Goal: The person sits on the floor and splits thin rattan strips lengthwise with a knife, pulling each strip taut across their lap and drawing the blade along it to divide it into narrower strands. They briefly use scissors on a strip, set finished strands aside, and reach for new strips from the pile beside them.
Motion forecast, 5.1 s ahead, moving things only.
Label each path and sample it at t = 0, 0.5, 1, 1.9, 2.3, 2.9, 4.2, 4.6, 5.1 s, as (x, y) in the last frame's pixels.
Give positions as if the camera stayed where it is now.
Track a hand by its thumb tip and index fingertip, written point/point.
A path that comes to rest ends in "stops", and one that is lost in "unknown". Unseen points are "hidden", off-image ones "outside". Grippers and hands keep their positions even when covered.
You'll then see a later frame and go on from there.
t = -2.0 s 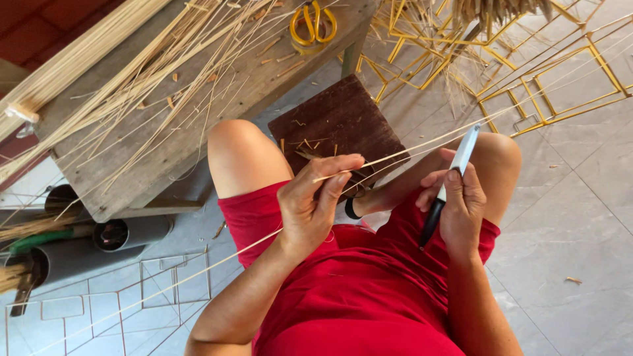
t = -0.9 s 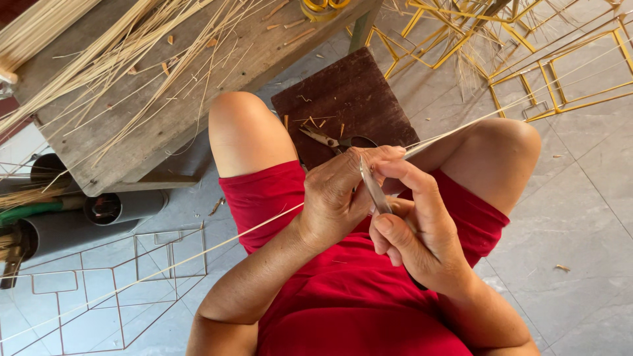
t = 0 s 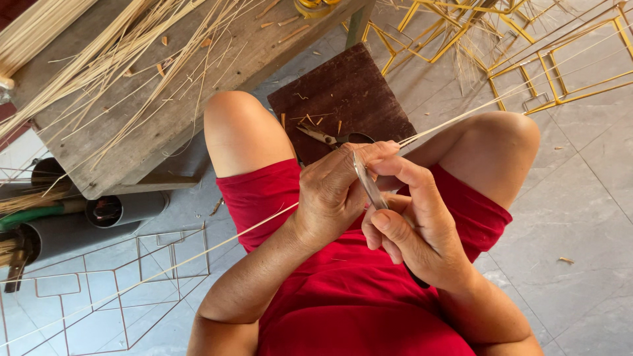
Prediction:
black-handled knife: (382, 208) (385, 209) (389, 203) (399, 203) (390, 200) (378, 215) (374, 206) (414, 183) (388, 191)
thin rattan strip: (473, 113) (472, 115) (474, 115) (478, 117) (477, 117) (478, 122) (473, 104) (454, 117) (428, 125)
left hand: (376, 166)/(386, 147) (377, 164)/(387, 150) (373, 166)/(382, 143) (362, 168)/(362, 140) (354, 163)/(347, 156) (333, 149)/(333, 150) (340, 161)/(339, 159) (291, 169)/(292, 169) (328, 173)/(332, 137)
right hand: (381, 215)/(380, 166) (387, 205)/(378, 162) (397, 194)/(375, 152) (401, 187)/(383, 151) (388, 195)/(374, 156) (366, 211)/(363, 162) (364, 192)/(360, 145) (405, 156)/(409, 122) (373, 168)/(379, 141)

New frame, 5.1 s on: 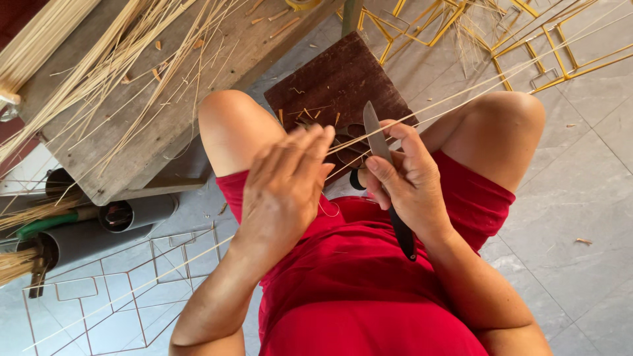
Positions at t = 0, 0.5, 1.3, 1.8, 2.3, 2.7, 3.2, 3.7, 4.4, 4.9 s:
black-handled knife: (389, 180) (435, 162) (402, 168) (453, 159) (419, 168) (408, 170) (456, 166) (404, 173) (458, 163) (412, 170)
thin rattan strip: (425, 110) (423, 121) (391, 129) (370, 146) (365, 152) (367, 149) (351, 162) (362, 154) (358, 158) (370, 150)
left hand: (325, 165)/(326, 129) (286, 178)/(289, 171) (340, 165)/(348, 145) (271, 188)/(278, 178) (317, 189)/(323, 163) (331, 173)/(342, 159) (263, 194)/(273, 188) (344, 175)/(352, 154) (288, 191)/(297, 182) (351, 165)/(359, 153)
right hand: (372, 157)/(377, 130) (423, 136)/(425, 114) (384, 151)/(385, 126) (443, 128)/(442, 114) (404, 145)/(400, 129) (392, 151)/(387, 137) (444, 137)/(440, 126) (387, 153)/(381, 140) (445, 135)/(440, 126) (397, 149)/(390, 142)

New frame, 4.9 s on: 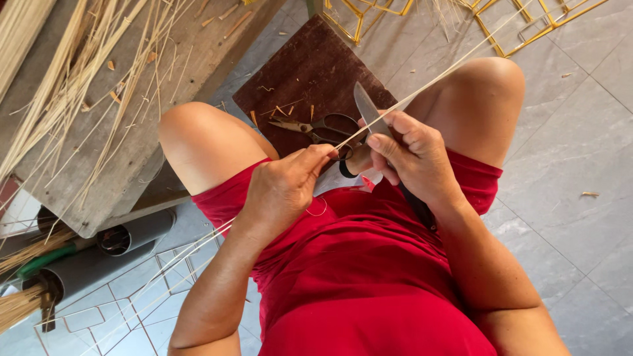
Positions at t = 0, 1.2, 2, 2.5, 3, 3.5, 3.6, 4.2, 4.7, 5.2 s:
black-handled knife: (393, 155) (411, 140) (496, 117) (535, 106) (390, 134) (525, 82) (537, 72) (508, 23) (494, 33) (489, 37)
thin rattan strip: (346, 141) (349, 132) (350, 148) (284, 113) (345, 131) (321, 117) (320, 111) (26, 16) (111, 110) (10, 133)
left hand: (327, 161)/(333, 148) (325, 155)/(330, 141) (274, 191)/(281, 182) (249, 159)/(263, 157) (326, 148)/(335, 151) (244, 177)/(253, 170) (223, 177)/(232, 169) (33, 29)/(36, 16) outside outside
right hand: (374, 135)/(367, 128) (390, 116)/(381, 107) (491, 84)/(484, 76) (542, 67)/(541, 63) (368, 118)/(359, 107) (580, 9)/(569, 9) (599, 4)/(586, 2) outside outside outside

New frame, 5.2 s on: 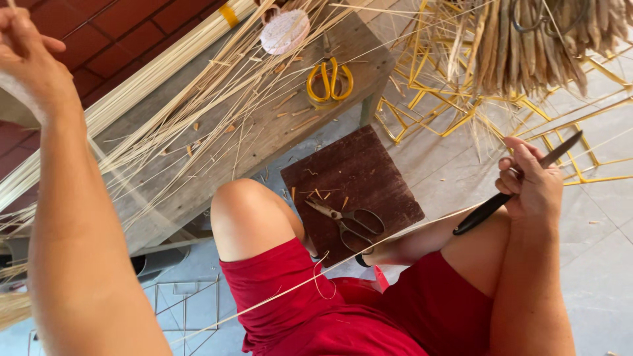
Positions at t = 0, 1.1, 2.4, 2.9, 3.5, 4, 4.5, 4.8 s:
black-handled knife: (519, 183) (509, 183) (506, 182) (449, 247) (415, 270) (407, 253) (592, 217) (481, 231)
thin rattan strip with frayed fibres: (316, 275) (316, 275) (316, 275) (316, 275) (316, 275) (340, 263) (371, 256) (369, 237)
left hand: (20, 13)/(28, 7) outside/(86, 8) (188, 338)/(156, 354) unknown
right hand: (521, 146)/(511, 142) (508, 146)/(498, 142) (507, 145)/(497, 141) (451, 209)/(434, 203) (408, 248)/(396, 239) (397, 229)/(384, 226) (587, 189)/(567, 196) (476, 206)/(459, 196)

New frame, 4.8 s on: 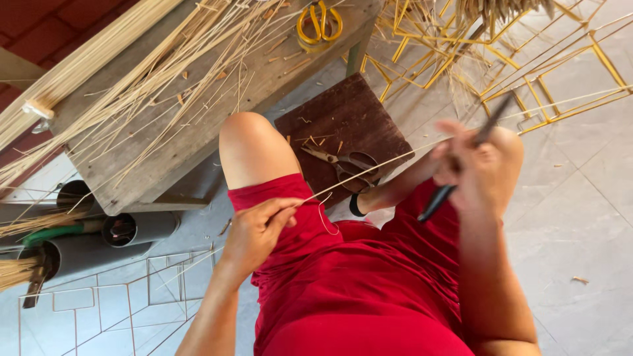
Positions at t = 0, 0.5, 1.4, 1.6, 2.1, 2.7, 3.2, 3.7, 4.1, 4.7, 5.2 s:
black-handled knife: (467, 158) (486, 163) (471, 170) (394, 218) (386, 243) (369, 234) (376, 225) (374, 223) (374, 228) (411, 218) (440, 215)
thin rattan strip with frayed fibres: (366, 172) (357, 176) (367, 174) (417, 157) (423, 154) (432, 153) (437, 155) (442, 154) (442, 151) (429, 163) (460, 158)
left hand: (290, 211)/(297, 201) (258, 215)/(261, 202) (268, 210)/(270, 206) (310, 199)/(313, 190) (341, 178)/(334, 162) (371, 185)/(363, 166) (376, 186)/(373, 169) (376, 185)/(374, 167) (371, 179)/(370, 167) (354, 179)/(356, 169) (345, 200)/(350, 193)
right hand: (462, 134)/(446, 130) (474, 145)/(465, 152) (454, 153)/(450, 167) (376, 211)/(371, 220) (384, 249)/(381, 193) (360, 236)/(360, 178) (367, 228)/(361, 182) (366, 226)/(361, 181) (367, 230)/(363, 178) (417, 202)/(395, 163) (435, 197)/(422, 165)

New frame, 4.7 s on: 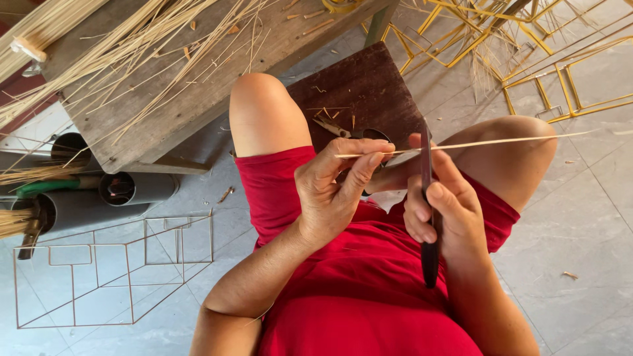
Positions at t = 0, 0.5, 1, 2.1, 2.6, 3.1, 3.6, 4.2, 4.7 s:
black-handled knife: (428, 203) (460, 202) (467, 215) (482, 223) (483, 226) (523, 209) (523, 207) (516, 196) (602, 259)
thin rattan strip with frayed fibres: (465, 145) (494, 144) (524, 143) (555, 165) (583, 182) (590, 185) (591, 197) (591, 189) (590, 176)
left hand: (374, 156)/(378, 146) (360, 178)/(365, 171) (398, 210)/(401, 213) (486, 176)/(499, 163) (472, 156)/(476, 149) (478, 164)/(486, 156) (482, 162)/(490, 143) (475, 158)/(495, 158) (460, 129)/(473, 126)
right hand: (438, 187)/(417, 143) (458, 183)/(446, 147) (475, 194)/(455, 162) (504, 210)/(482, 169) (497, 220)/(473, 190) (498, 182)/(507, 183) (499, 182)/(497, 187) (493, 176)/(492, 177) outside/(625, 229)

